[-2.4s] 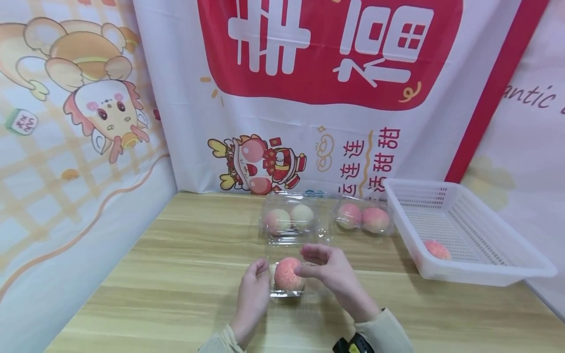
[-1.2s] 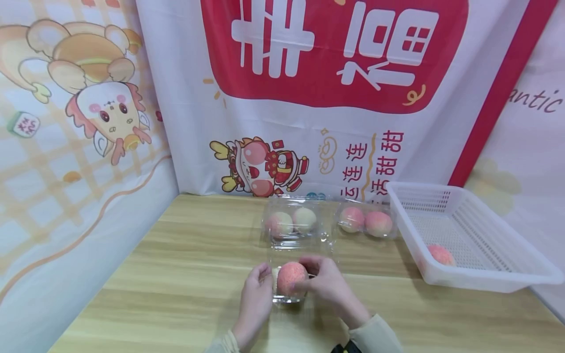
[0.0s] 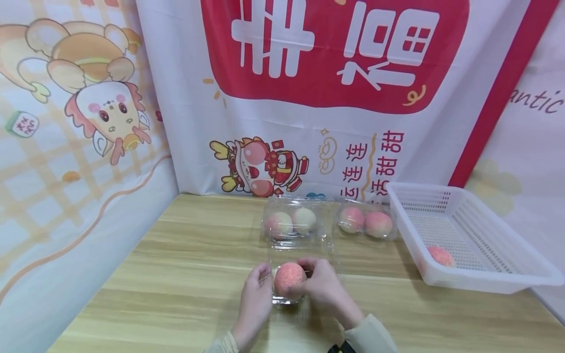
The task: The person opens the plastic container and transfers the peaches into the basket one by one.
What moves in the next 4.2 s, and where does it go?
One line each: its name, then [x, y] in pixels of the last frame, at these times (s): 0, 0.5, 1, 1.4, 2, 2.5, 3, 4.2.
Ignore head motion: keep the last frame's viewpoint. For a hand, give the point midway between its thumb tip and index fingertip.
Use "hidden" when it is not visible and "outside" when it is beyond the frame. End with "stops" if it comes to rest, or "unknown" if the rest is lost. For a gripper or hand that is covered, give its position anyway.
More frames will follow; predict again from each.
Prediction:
pink and yellow peach: [290, 279] [289, 279] [289, 277] [292, 273] [295, 267] [300, 264] [302, 262] [330, 242]
right hand: [286, 278] [284, 278] [285, 275] [287, 269] [292, 262] [296, 258] [299, 255] [332, 233]

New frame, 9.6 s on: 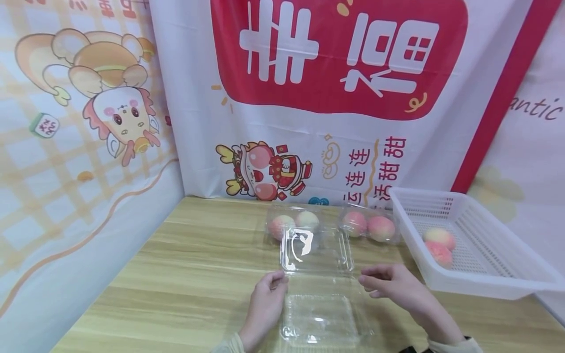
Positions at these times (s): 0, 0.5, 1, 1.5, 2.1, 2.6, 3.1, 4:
left hand: [282, 276] [282, 275] [282, 274] [282, 275] [282, 277] [284, 277] [284, 278] [283, 264]
right hand: [356, 274] [355, 281] [353, 287] [352, 289] [352, 291] [354, 293] [355, 292] [354, 275]

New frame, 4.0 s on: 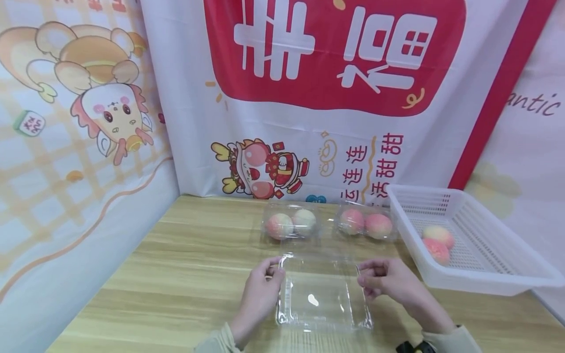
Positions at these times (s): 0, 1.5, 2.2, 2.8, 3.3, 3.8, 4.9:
clear plastic clamshell container: [321, 288] [232, 229] [215, 233] [220, 231] stops
left hand: [280, 264] [191, 215] [175, 225] [186, 218] [231, 210] [264, 229] [262, 234]
right hand: [351, 274] [258, 234] [236, 243] [272, 228] [317, 211] [329, 225] [315, 234]

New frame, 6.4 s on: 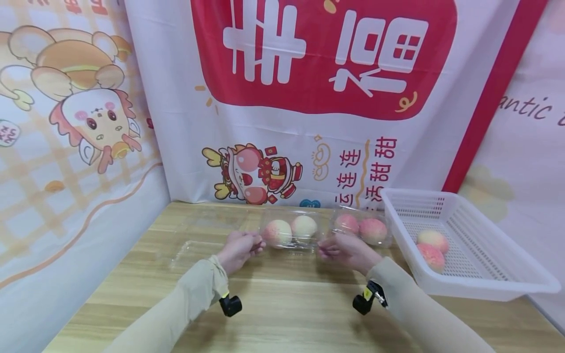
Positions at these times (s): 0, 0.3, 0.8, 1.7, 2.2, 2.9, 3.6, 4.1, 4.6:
clear plastic container with two pale peaches: [291, 230] [293, 234] [296, 244] [301, 263] [298, 276] [291, 279] stops
left hand: [259, 238] [260, 241] [260, 254] [261, 274] [256, 287] [252, 290] [245, 282] [254, 282] [256, 283]
right hand: [315, 243] [318, 249] [323, 263] [334, 286] [333, 298] [324, 302] [319, 258] [293, 279] [287, 285]

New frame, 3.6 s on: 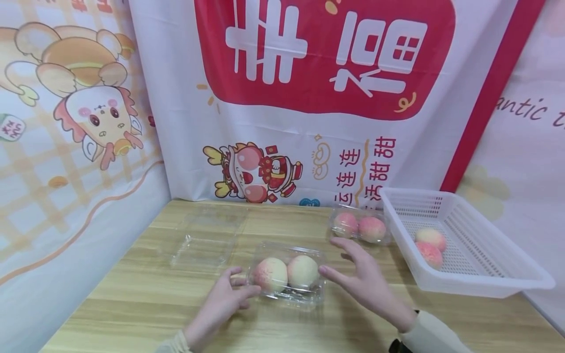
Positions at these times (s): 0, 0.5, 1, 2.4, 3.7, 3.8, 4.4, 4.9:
left hand: [247, 278] [255, 278] [257, 279] stops
right hand: [320, 254] [294, 275] [287, 281] stops

